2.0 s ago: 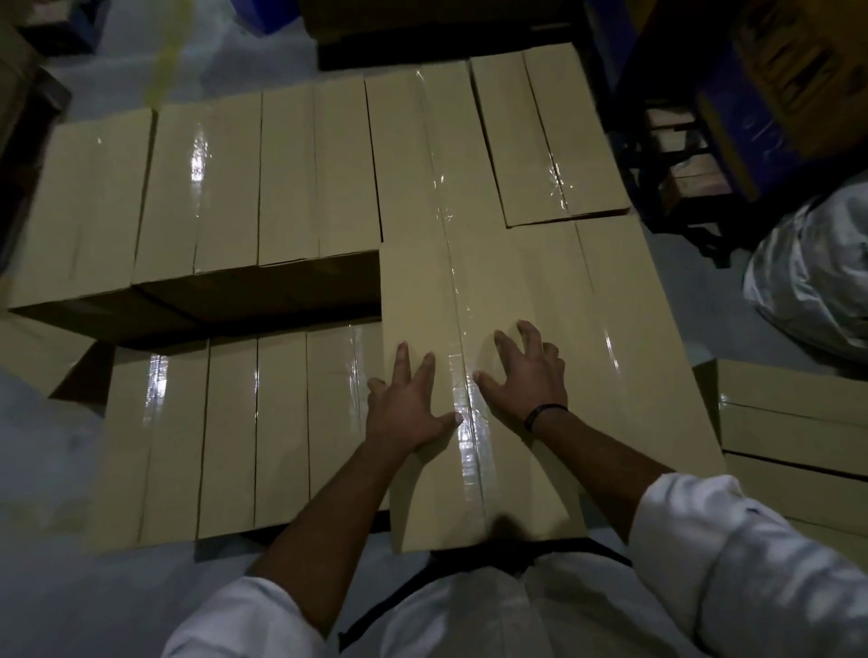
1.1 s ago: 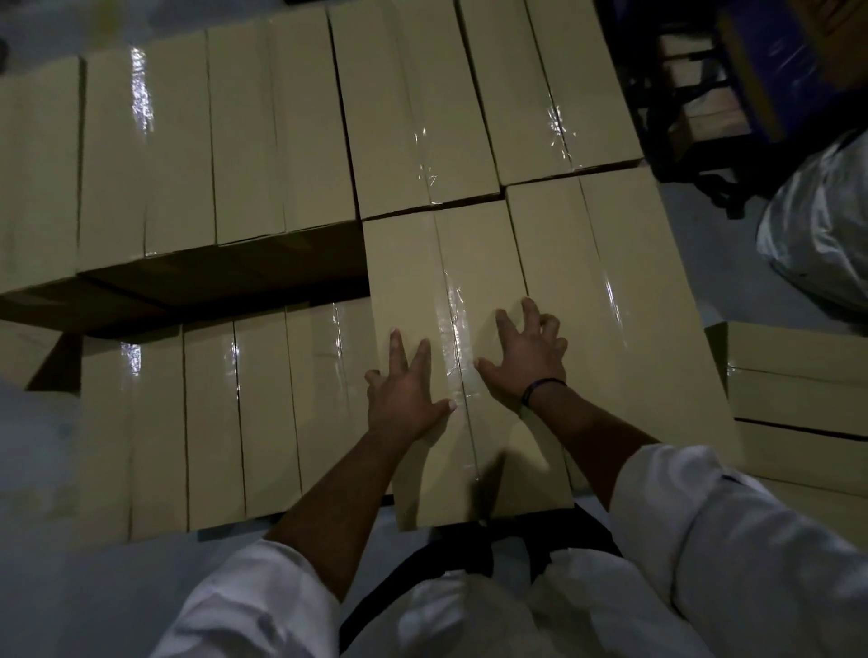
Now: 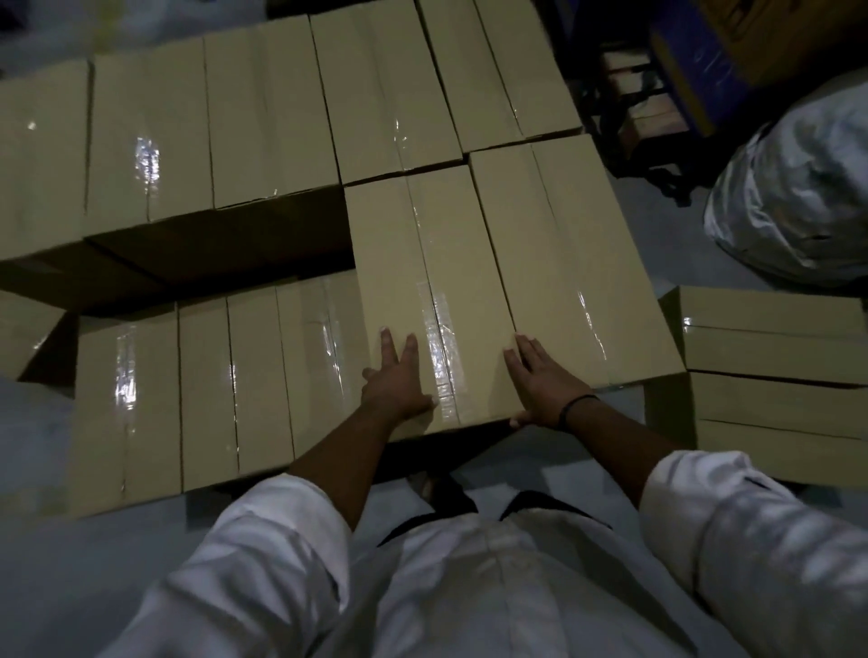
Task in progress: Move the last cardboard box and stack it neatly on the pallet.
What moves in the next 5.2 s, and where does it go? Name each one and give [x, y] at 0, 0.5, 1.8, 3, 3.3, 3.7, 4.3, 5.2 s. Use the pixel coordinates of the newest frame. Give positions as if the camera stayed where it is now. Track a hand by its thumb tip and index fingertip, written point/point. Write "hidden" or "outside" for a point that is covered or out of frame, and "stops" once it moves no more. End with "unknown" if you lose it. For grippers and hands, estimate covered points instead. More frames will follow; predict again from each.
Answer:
left hand: [436, 406]/[409, 335] [424, 447]/[417, 376] [423, 437]/[415, 370] [424, 443]/[416, 377] [440, 441]/[416, 384] [464, 418]/[448, 365] [485, 366]/[481, 341] [816, 484]/[813, 437]
right hand: [510, 421]/[511, 342] [517, 425]/[513, 347] [521, 409]/[515, 352] [535, 404]/[518, 355] [528, 418]/[521, 359] [528, 419]/[534, 387] [558, 399]/[563, 363] outside

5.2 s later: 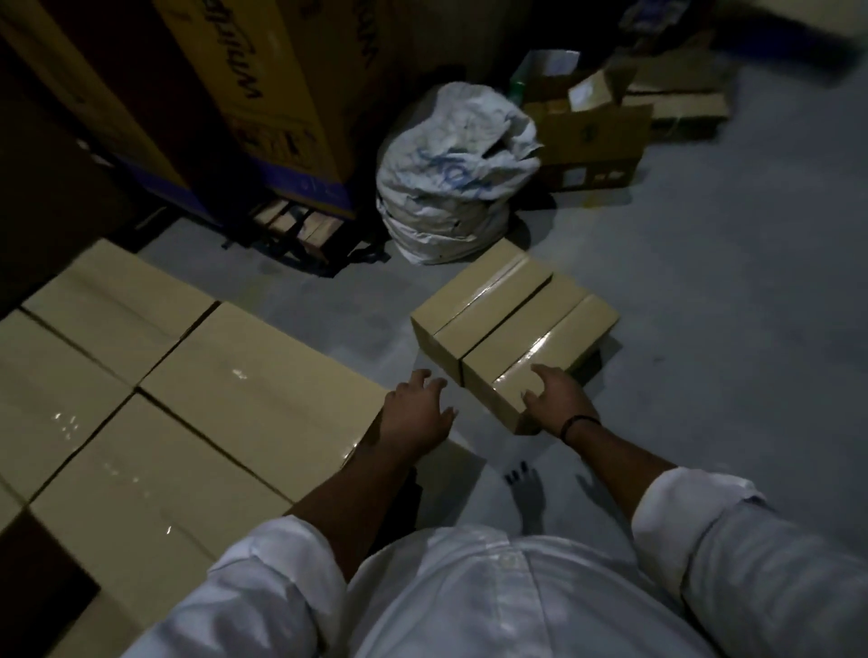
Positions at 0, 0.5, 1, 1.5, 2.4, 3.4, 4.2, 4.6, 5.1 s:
taped brown cardboard box: [540, 347] [540, 347] [540, 347] [540, 347] [547, 334] [638, 204] [424, 316] [355, 433] outside
left hand: [458, 408]/[443, 380] [517, 349]/[510, 329] [530, 298]/[523, 288] [554, 306]/[548, 302] [538, 332]/[538, 309] [657, 190]/[605, 173] [436, 288]/[316, 305] [348, 408]/[206, 497] outside
right hand: [524, 393]/[534, 367] [590, 354]/[610, 345] [590, 308]/[613, 305] [580, 337]/[598, 337] [545, 344]/[568, 344] [654, 190]/[667, 176] [429, 280]/[405, 227] [341, 393]/[279, 336] outside

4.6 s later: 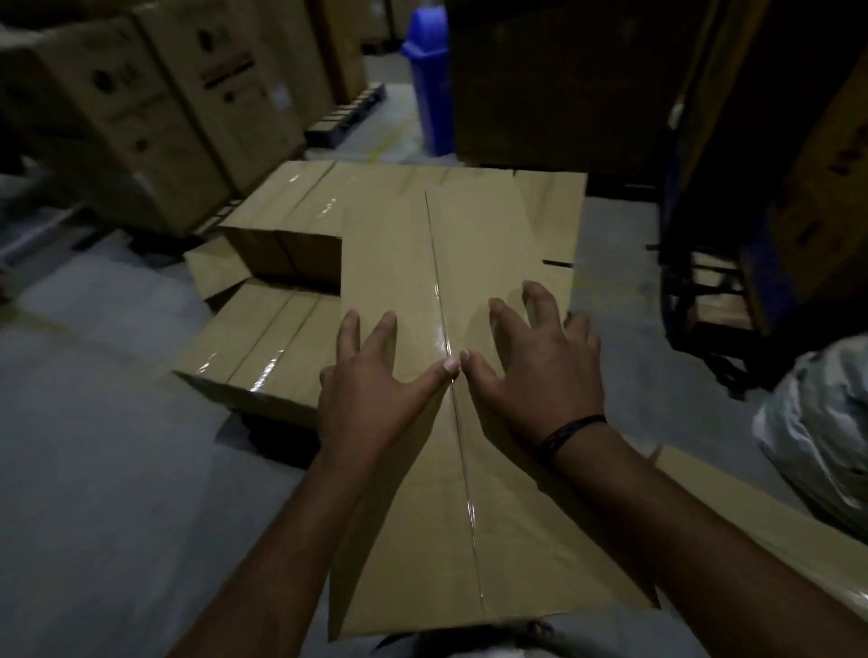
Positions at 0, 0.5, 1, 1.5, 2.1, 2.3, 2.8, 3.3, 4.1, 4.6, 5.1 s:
taped brown cardboard box: [454, 380] [301, 386] [197, 338] [234, 305] [297, 284] [304, 285] [323, 284] [332, 289] [335, 299] [326, 298] [324, 299]
left hand: [456, 358]/[389, 304] [285, 359]/[219, 331] [166, 316]/[124, 291] [215, 286]/[196, 256] [276, 273]/[277, 247] [282, 277]/[287, 250] [298, 286]/[308, 259] [308, 297]/[315, 269] [310, 317]/[315, 280] [278, 356]/[289, 316] [261, 365]/[280, 327]
right hand: [466, 350]/[496, 297] [297, 354]/[317, 302] [184, 319]/[211, 289] [228, 288]/[253, 269] [295, 273]/[317, 266] [299, 276]/[321, 269] [319, 280]/[341, 272] [325, 290]/[348, 281] [317, 329]/[347, 308] [314, 368]/[345, 335] [322, 372]/[342, 343]

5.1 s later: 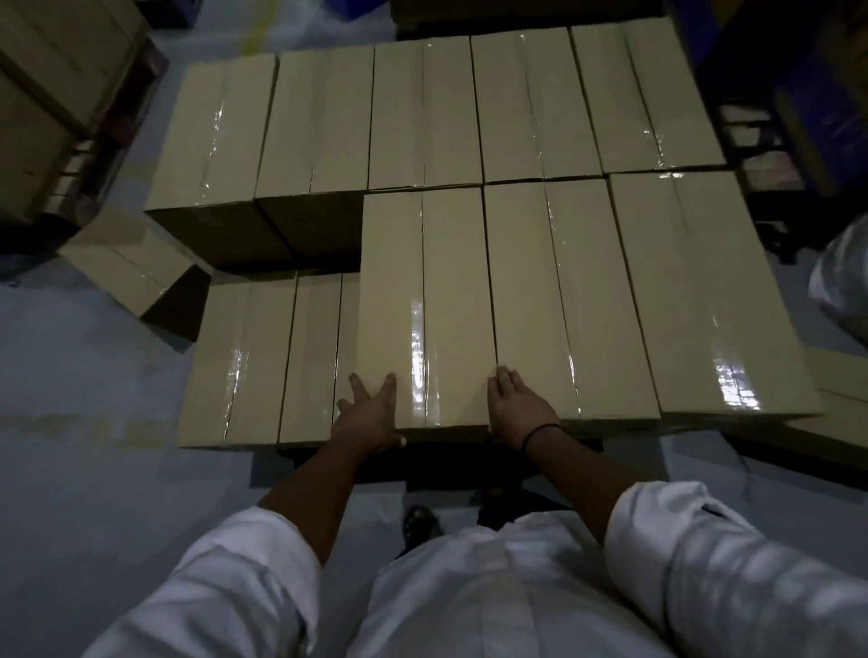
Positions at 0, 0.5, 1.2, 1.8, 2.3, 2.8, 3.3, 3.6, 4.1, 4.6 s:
taped brown cardboard box: [425, 305] [426, 301] [426, 297] [424, 286] stops
left hand: [403, 444]/[391, 372] [398, 434]/[392, 371] [398, 431]/[395, 369] [413, 412]/[394, 359] [459, 427]/[449, 382] [545, 440]/[534, 392] [735, 498]/[714, 444] outside/[866, 497] outside outside
right hand: [493, 422]/[497, 369] [492, 420]/[492, 371] [494, 420]/[492, 372] [491, 422]/[497, 384] [502, 436]/[511, 402] [584, 451]/[595, 419] [767, 508]/[776, 476] outside outside outside

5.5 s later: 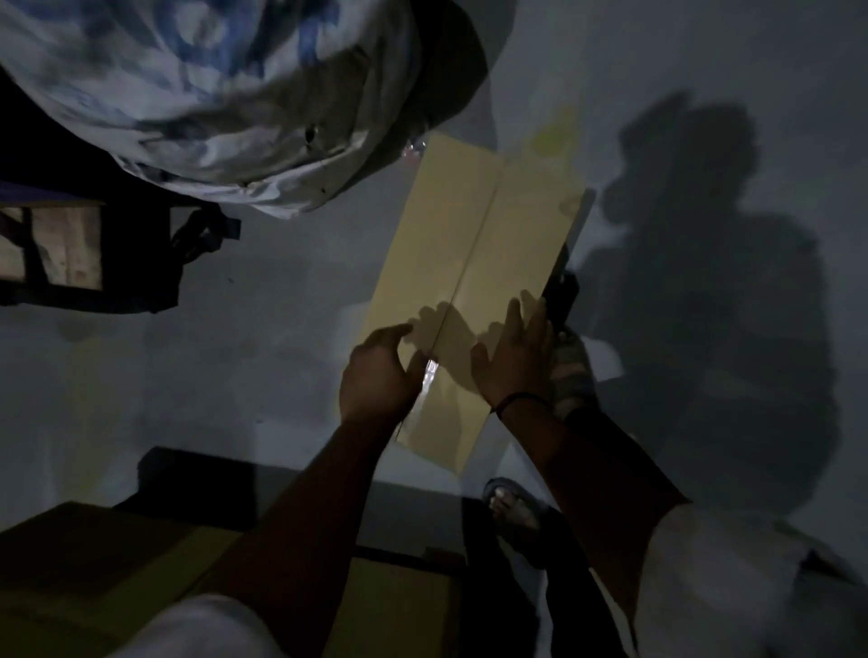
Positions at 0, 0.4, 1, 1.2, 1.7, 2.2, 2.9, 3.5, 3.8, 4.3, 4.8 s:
taped brown cardboard box: [458, 292] [458, 288] [455, 310] [419, 489] hidden hidden hidden hidden hidden outside outside
left hand: [427, 349]/[410, 328] [452, 294]/[413, 273] [399, 373]/[363, 324] outside unknown
right hand: [477, 346]/[517, 301] [469, 324]/[507, 281] [471, 286]/[509, 181] [378, 649]/[405, 257] unknown

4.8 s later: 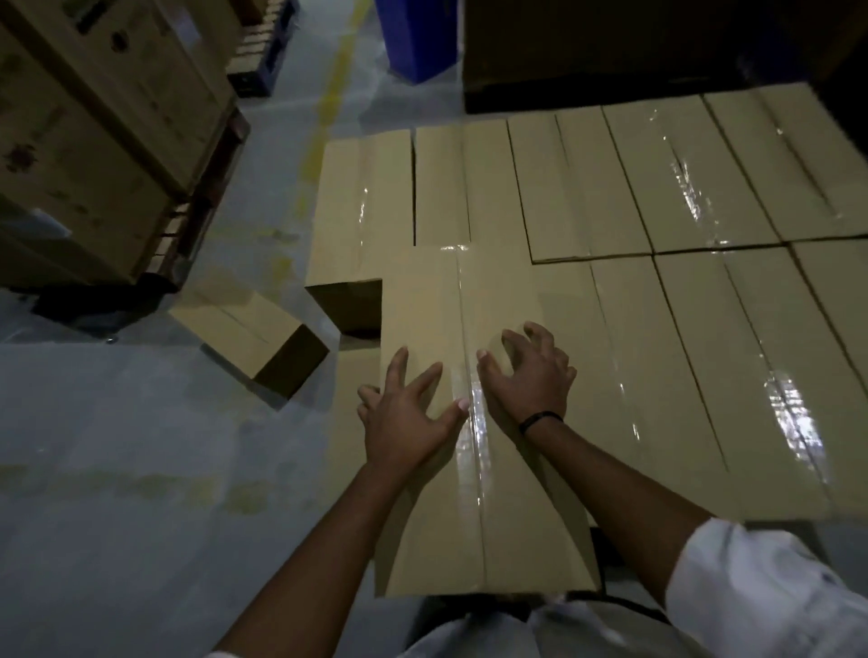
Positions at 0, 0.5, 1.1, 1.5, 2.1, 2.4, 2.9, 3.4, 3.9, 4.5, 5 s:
taped brown cardboard box: [471, 407] [475, 402] [481, 387] [478, 393] [479, 398] [484, 403] [482, 403] [485, 405] [481, 410] stops
left hand: [464, 402]/[437, 363] [467, 416]/[451, 374] [477, 418]/[459, 377] [469, 432]/[457, 381] [454, 504]/[452, 442] [455, 539]/[453, 464] [461, 545]/[453, 461] [467, 522]/[449, 453] [457, 531]/[443, 458] [457, 559]/[432, 494] [292, 582]/[262, 521]
right hand: [484, 354]/[503, 338] [486, 361]/[505, 343] [494, 410]/[506, 367] [512, 524]/[530, 442] [528, 540]/[543, 456] [529, 537]/[546, 459] [532, 534]/[546, 462] [532, 539]/[545, 461] [531, 549]/[544, 466] [479, 550]/[492, 481] [321, 555]/[332, 482]

